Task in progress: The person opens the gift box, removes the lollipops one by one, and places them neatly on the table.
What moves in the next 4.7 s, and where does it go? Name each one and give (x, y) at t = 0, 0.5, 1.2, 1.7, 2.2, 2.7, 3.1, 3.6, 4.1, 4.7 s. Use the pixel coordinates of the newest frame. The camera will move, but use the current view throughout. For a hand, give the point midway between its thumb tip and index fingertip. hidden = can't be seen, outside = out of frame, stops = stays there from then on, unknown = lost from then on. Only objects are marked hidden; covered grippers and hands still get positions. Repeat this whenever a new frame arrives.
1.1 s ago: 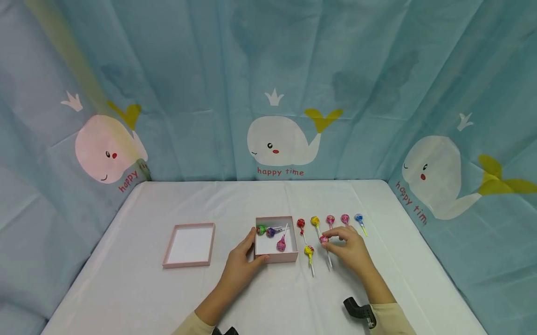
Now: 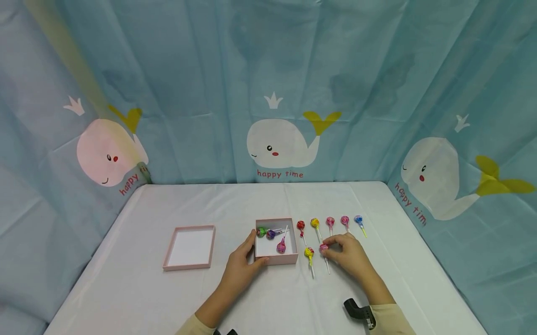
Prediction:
pink lollipop: (281, 247) (281, 247) (281, 247) (281, 247) (281, 247) (281, 248) (275, 242) (281, 226) (300, 220) (326, 232)
right hand: (318, 250) (319, 247) (302, 227) (275, 236) (273, 248) (273, 252) (268, 247) (273, 228) (293, 221) (321, 234)

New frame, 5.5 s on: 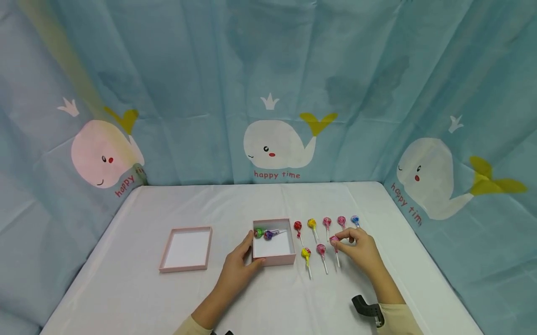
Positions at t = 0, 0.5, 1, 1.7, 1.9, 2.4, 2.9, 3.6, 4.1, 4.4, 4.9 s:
right hand: (330, 243) (327, 249) (328, 247) (330, 243) (331, 235) (299, 215) (269, 222) (262, 235) (261, 239) (261, 241) (258, 237)

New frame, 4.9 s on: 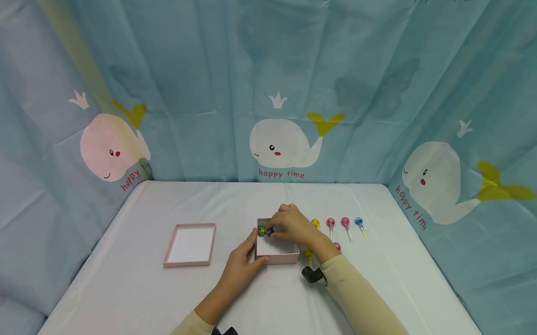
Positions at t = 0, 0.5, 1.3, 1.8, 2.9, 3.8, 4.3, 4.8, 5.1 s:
purple lollipop: (269, 232) (277, 221) (308, 219) (333, 226) (355, 242) (354, 247) stops
right hand: (262, 236) (269, 223) (303, 221) (328, 229) (351, 244) (352, 248) (352, 240) (328, 222) (294, 218)

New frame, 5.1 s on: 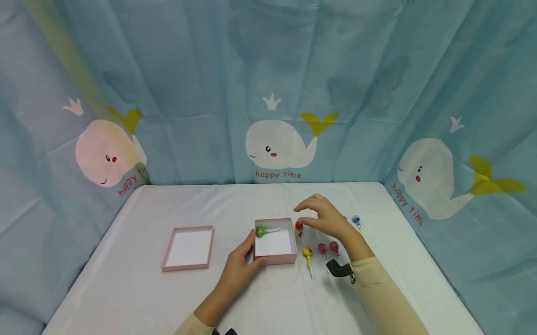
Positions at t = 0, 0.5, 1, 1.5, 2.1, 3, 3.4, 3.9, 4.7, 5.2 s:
green lollipop: (261, 231) (261, 231) (261, 232) (260, 234) (262, 238) (263, 225) (271, 218) (292, 219) (333, 230) (352, 230)
right hand: (291, 218) (263, 228) (257, 236) (254, 236) (255, 240) (254, 229) (263, 220) (286, 220) (329, 231) (349, 232)

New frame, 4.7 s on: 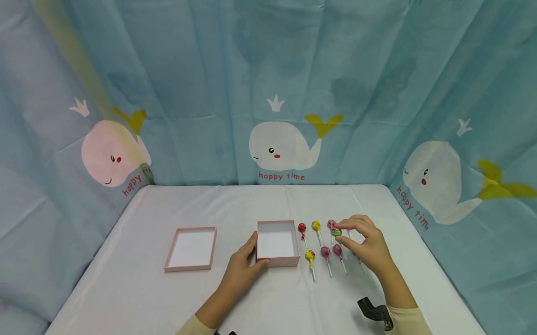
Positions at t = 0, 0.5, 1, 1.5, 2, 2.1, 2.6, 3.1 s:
green lollipop: (336, 233) (356, 233) (373, 236) (373, 244) (371, 245) stops
right hand: (333, 234) (353, 235) (369, 238) (368, 245) stops

